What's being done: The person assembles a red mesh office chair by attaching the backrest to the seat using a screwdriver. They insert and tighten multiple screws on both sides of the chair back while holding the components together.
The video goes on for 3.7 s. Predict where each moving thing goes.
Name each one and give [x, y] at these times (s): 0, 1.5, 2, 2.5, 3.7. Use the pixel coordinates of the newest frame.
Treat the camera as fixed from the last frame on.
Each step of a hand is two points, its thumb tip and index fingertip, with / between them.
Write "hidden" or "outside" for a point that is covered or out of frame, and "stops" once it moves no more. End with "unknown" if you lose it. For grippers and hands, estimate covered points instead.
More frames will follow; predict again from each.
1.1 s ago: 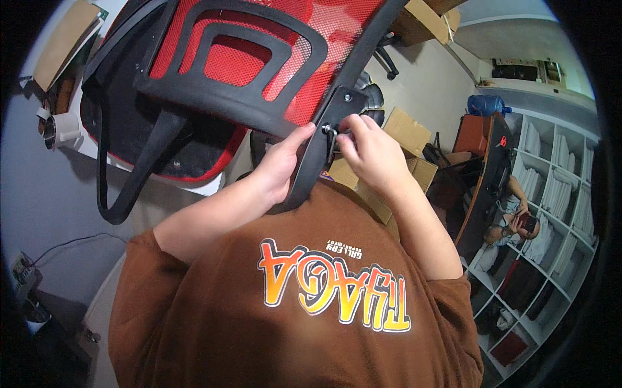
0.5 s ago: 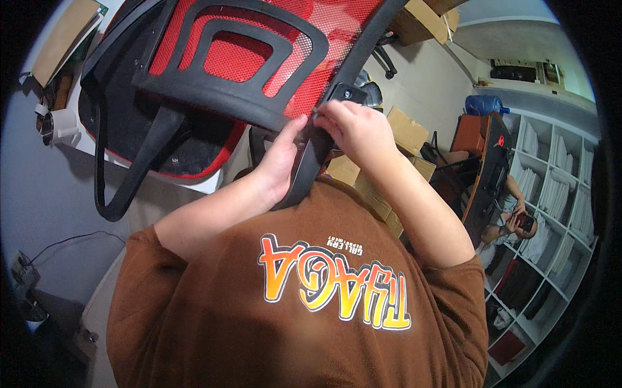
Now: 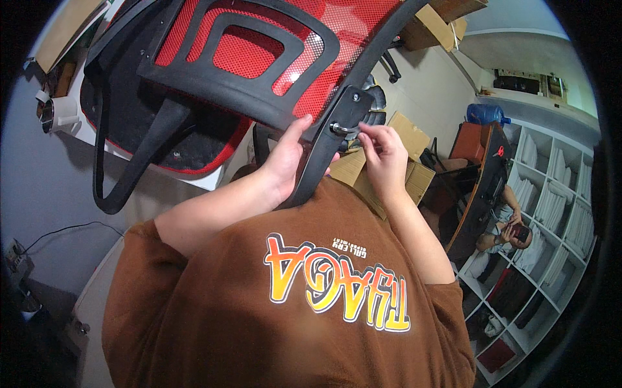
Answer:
left hand: [303, 115]/[335, 139] [303, 113]/[334, 126] [305, 109]/[340, 123] [314, 108]/[347, 130] [312, 116]/[339, 137]
right hand: [359, 136]/[361, 127] [325, 116]/[326, 96] [354, 127]/[339, 122] [357, 132]/[358, 125] [350, 104]/[354, 89]

